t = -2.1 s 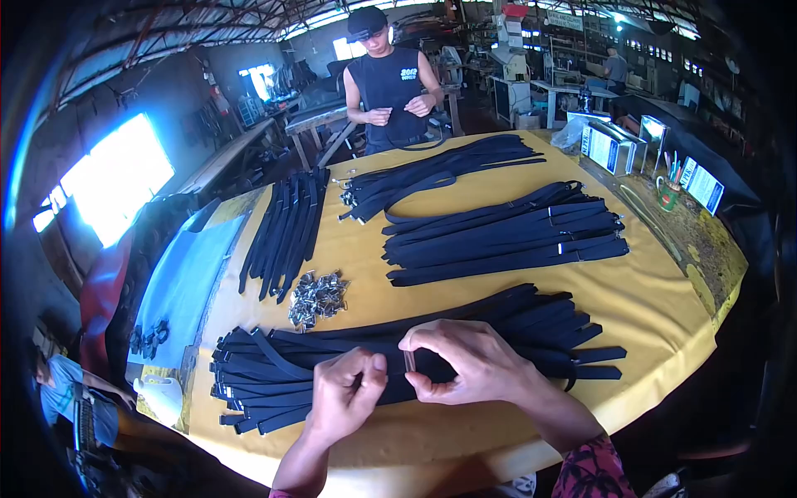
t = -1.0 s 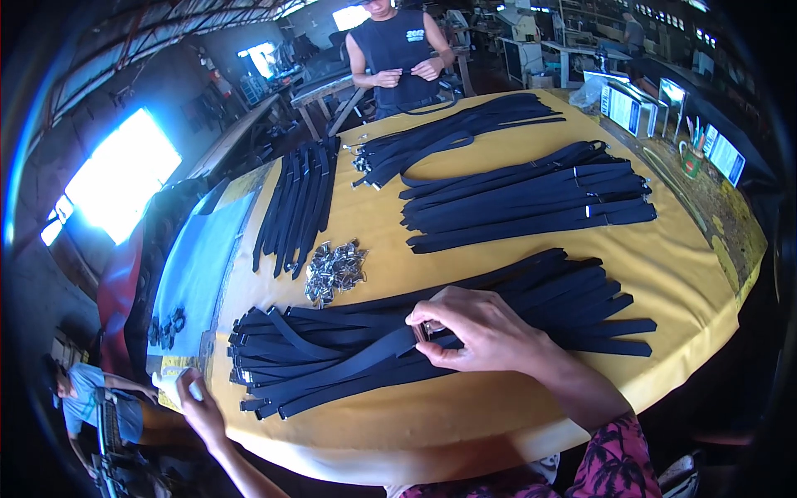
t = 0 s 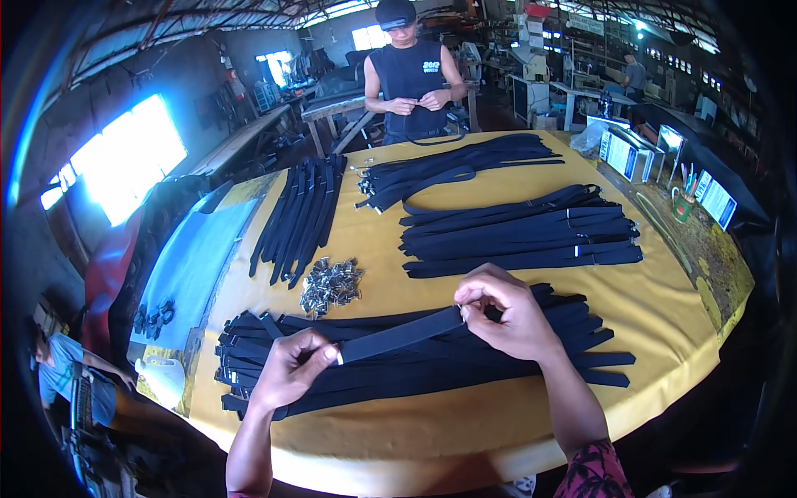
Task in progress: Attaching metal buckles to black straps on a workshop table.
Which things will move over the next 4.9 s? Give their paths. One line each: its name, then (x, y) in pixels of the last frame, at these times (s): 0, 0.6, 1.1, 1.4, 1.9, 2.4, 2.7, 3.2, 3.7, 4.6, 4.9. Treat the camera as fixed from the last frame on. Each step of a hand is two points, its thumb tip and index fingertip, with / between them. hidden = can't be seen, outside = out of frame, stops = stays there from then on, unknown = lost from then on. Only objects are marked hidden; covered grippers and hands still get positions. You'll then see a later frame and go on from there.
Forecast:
black strap: (398, 336) (422, 327) (415, 340) (438, 342) (414, 390) (423, 365) (426, 337) (490, 281) (519, 261) stops
left hand: (334, 349)/(326, 358) (359, 340)/(356, 337) (370, 326)/(364, 326) (384, 358)/(377, 344) (405, 394)/(401, 386) (378, 374)/(368, 372) (292, 350)/(280, 356) (341, 290)/(330, 300) (411, 250)/(402, 255) (511, 369)/(518, 343) outside
right hand: (468, 313)/(457, 303) (494, 317)/(472, 297) (462, 351)/(438, 335) (489, 347)/(463, 305) (423, 398)/(445, 390) (470, 368)/(460, 361) (546, 314)/(538, 316) (622, 250)/(618, 247) (632, 240)/(637, 244) (640, 247)/(643, 250) (623, 208)/(629, 199)

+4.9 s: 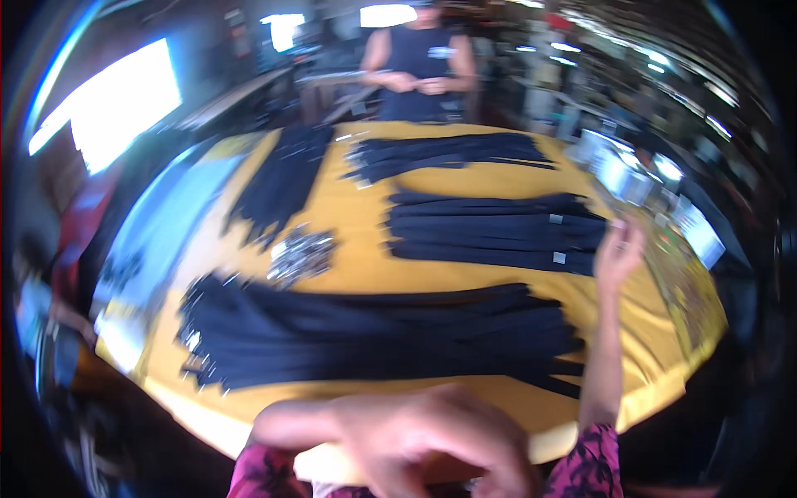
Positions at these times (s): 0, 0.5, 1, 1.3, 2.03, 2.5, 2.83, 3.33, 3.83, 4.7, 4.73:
black strap: hidden hidden hidden hidden (420, 308) (449, 301) (468, 310) (473, 233) (443, 233) (478, 259) (478, 258)
metal buckle: hidden hidden hidden hidden hidden hidden hidden (509, 255) (493, 246) (518, 261) (519, 260)
left hand: outside (433, 338)/(423, 335) (426, 336)/(423, 323) (427, 336)/(428, 313) (399, 297)/(398, 291) (409, 287)/(404, 261) (495, 327)/(484, 290) (436, 249)/(441, 234) (415, 241)/(414, 235) (441, 260)/(444, 260) (441, 261)/(444, 260)
right hand: (621, 222)/(628, 216) (424, 221)/(420, 212) (338, 275)/(333, 266) (364, 266)/(362, 258) (462, 341)/(460, 342) (505, 330)/(500, 329) (492, 314)/(485, 308) (514, 244)/(516, 238) (510, 248)/(503, 240) (530, 258)/(520, 242) (528, 259)/(518, 242)

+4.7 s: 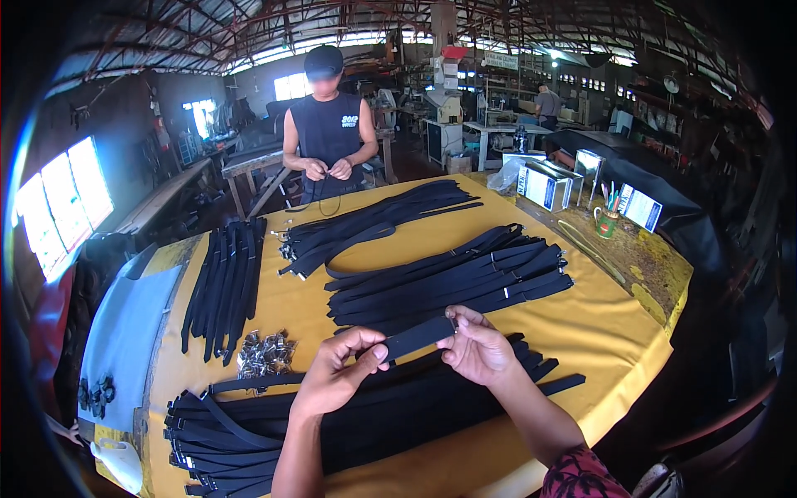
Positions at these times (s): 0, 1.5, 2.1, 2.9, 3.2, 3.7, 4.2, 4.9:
black strap: (417, 336) (413, 351) (347, 343) (404, 353) (430, 321) (392, 344) (394, 374) (397, 382)
metal buckle: (456, 325) hidden (446, 339) hidden hidden hidden hidden hidden
left hand: (383, 349)/(386, 347) (427, 360)/(400, 364) (208, 340)/(238, 358) (373, 349)/(380, 365) (305, 361)/(300, 353) (314, 365)/(310, 361) (362, 384)/(358, 363) (378, 391)/(370, 369)
right hand: (464, 321)/(450, 309) (426, 347)/(419, 333) (452, 331)/(447, 330) (418, 364)/(413, 364) (439, 329)/(437, 338) (431, 333)/(429, 340) (410, 378)/(407, 372) (406, 390)/(405, 379)

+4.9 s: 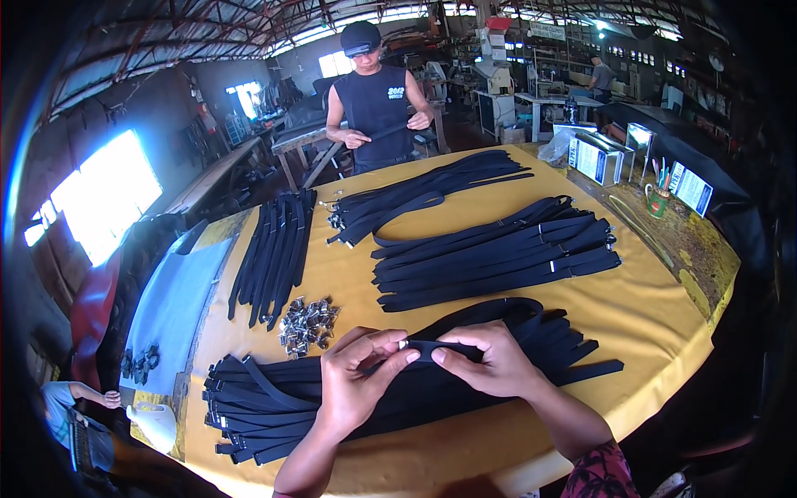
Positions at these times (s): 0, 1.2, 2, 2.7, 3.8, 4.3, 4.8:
black strap: (430, 350) (405, 359) (373, 342) (414, 347) (544, 280) (444, 380) (419, 392)
metal buckle: hidden hidden hidden hidden (583, 271) (488, 357) hidden
left hand: (409, 358)/(403, 334) (380, 360)/(345, 311) (246, 314)/(234, 297) (398, 350)/(394, 359) (453, 286)/(451, 300) (396, 389)/(397, 381) (404, 391)/(398, 389)
right hand: (436, 358)/(438, 347) (435, 367)/(425, 342) (427, 356)/(416, 319) (430, 351)/(435, 331) (584, 259)/(587, 246) (489, 370)/(479, 342) (414, 400)/(408, 379)

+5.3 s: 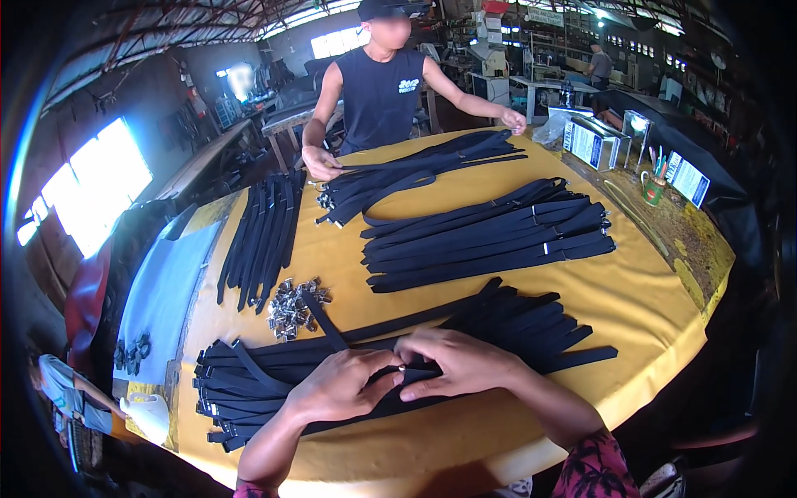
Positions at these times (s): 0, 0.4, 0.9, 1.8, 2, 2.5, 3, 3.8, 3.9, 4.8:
black strap: (418, 371) (403, 378) (402, 323) (530, 235) (535, 207) (518, 216) (518, 213) hidden hidden hidden
left hand: (399, 381)/(398, 370) (388, 380)/(382, 374) (316, 334)/(305, 338) (359, 277)/(354, 282) (403, 244)/(399, 246) (375, 223)/(365, 222) (526, 267)/(544, 271) (699, 469)/(709, 420) (671, 497)/(687, 437) (321, 465)/(328, 453)
right hand: (403, 387)/(407, 356) (402, 399)/(431, 385) (479, 316)/(474, 321) (608, 197)/(605, 194) (607, 173)/(617, 176) (609, 233)/(609, 240) (613, 239)/(613, 248) (617, 236)/(615, 246) (615, 237)/(614, 248) (612, 186)/(607, 173)

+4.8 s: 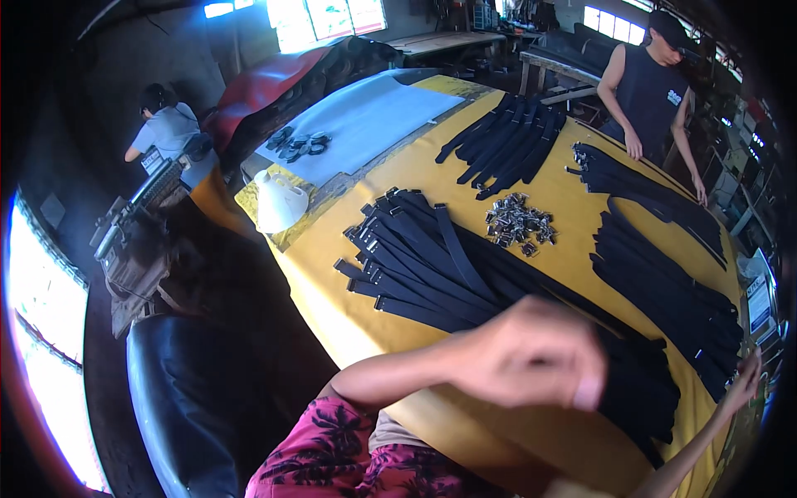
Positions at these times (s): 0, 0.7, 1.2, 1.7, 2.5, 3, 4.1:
metal buckle: hidden hidden (545, 261) (628, 279) (640, 347) (621, 366) (666, 331)
black strap: hidden hidden hidden hidden (585, 324) (507, 304) (548, 334)
left hand: (588, 398)/(580, 388) (583, 358)/(584, 340) (570, 374)/(576, 354) (569, 384)/(576, 362) (574, 322)/(554, 307) (416, 218)/(394, 232) (644, 381)/(643, 360)
right hand: (754, 363)/(758, 350) (535, 258)/(540, 248) (542, 269)/(549, 261) (623, 289)/(629, 284) (642, 356)/(643, 347) (624, 372)/(621, 367) (664, 337)/(670, 328)

